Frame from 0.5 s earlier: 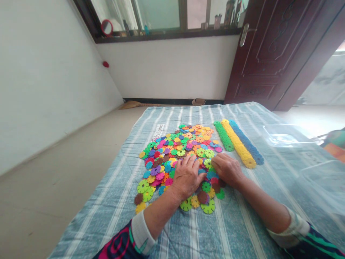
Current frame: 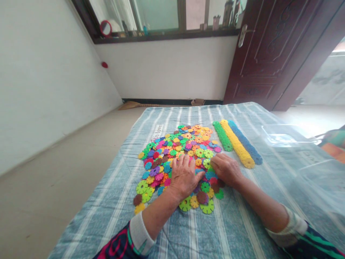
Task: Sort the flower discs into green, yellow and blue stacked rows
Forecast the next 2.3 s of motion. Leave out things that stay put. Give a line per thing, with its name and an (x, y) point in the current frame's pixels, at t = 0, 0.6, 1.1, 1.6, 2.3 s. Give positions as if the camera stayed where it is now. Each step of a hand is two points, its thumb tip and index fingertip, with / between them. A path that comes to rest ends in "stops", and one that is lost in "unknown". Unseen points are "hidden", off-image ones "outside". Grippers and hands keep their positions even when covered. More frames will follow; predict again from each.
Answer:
left hand: (203, 173)/(195, 163) (212, 174)/(206, 160) (208, 169)/(202, 157) (210, 172)/(205, 160) (205, 170)/(199, 165)
right hand: (213, 161)/(215, 168) (213, 160)/(214, 167) (212, 160)/(214, 167) (213, 159)/(214, 166) (209, 160)/(210, 156)

